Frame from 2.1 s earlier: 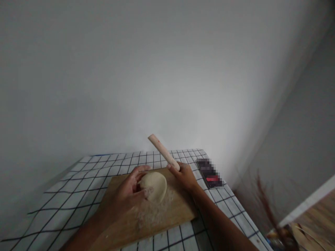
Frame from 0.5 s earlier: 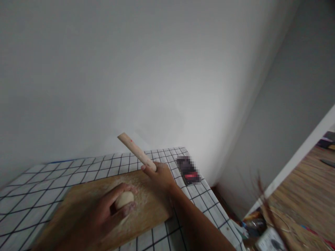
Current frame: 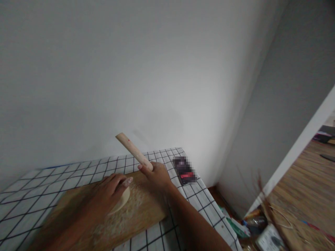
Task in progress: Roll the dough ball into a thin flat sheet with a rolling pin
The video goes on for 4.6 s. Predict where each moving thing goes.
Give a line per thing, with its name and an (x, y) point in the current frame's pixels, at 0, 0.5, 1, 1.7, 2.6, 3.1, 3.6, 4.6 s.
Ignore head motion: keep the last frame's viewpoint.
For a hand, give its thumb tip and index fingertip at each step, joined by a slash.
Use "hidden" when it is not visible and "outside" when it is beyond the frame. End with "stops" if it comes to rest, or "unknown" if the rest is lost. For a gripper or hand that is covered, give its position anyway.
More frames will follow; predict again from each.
wooden rolling pin: (136, 153) (140, 150) (150, 147) (119, 191) (123, 201) (124, 209) (130, 192) (131, 186)
pale dough: (118, 199) (117, 199) (115, 200) (112, 203) stops
left hand: (129, 181)/(130, 181) (143, 185)/(147, 177) (131, 169)/(139, 163) (94, 173)/(101, 169) (107, 200)/(115, 186) (106, 209)/(114, 194) (108, 195)/(115, 188) (97, 201)/(111, 191)
right hand: (140, 168)/(145, 174) (144, 164)/(146, 171) (149, 160)/(153, 169) (135, 193)/(149, 192) (139, 191)/(142, 185) (140, 203)/(146, 193) (146, 174)/(146, 174) (143, 168)/(150, 173)

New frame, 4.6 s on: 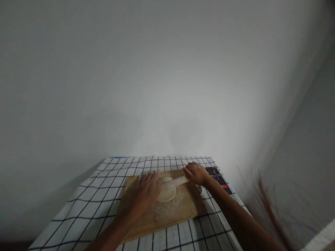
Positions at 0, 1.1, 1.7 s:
wooden rolling pin: (174, 183) (190, 166) (178, 157)
left hand: (154, 188)/(160, 183) (151, 181)/(156, 177) (165, 183)/(165, 171)
right hand: (184, 169)/(187, 175) (197, 181)/(198, 181) (181, 169)/(181, 173)

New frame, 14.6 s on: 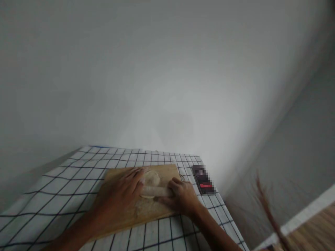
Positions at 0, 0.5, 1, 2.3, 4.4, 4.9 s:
wooden rolling pin: (154, 191) (154, 184) (154, 193) (153, 196) (154, 188) (152, 197)
right hand: (159, 201)/(169, 192) (161, 189)/(170, 182) (160, 202)/(170, 197) (169, 210)/(179, 210) (170, 181)/(167, 181) (165, 204)/(164, 198)

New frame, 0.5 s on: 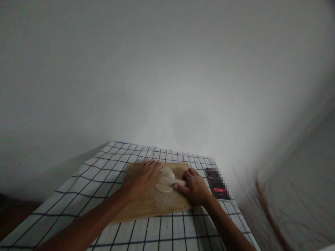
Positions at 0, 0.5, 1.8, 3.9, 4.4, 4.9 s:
wooden rolling pin: (169, 181) (169, 190) (168, 193) (169, 185) (167, 194) (168, 195)
left hand: (159, 172)/(163, 165) (157, 179)/(162, 172) (151, 151)/(156, 158) unknown
right hand: (175, 186)/(183, 181) (175, 199)/(183, 195) (183, 208)/(193, 210) (184, 180)/(181, 180) (179, 201)/(178, 196) (180, 201)/(178, 194)

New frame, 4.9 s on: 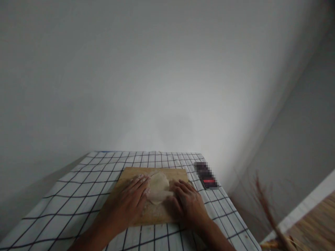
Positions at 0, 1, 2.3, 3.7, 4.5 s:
wooden rolling pin: (160, 195) (161, 187) (162, 183) (162, 182) (165, 193)
left hand: (146, 194)/(151, 180) (149, 183)/(153, 178) (148, 183)/(150, 181) (151, 183)/(152, 174) (151, 209)/(160, 189)
right hand: (172, 198)/(170, 191) (176, 181)/(172, 181) (174, 172)/(175, 176) (173, 168)/(174, 172) (182, 199)/(177, 185)

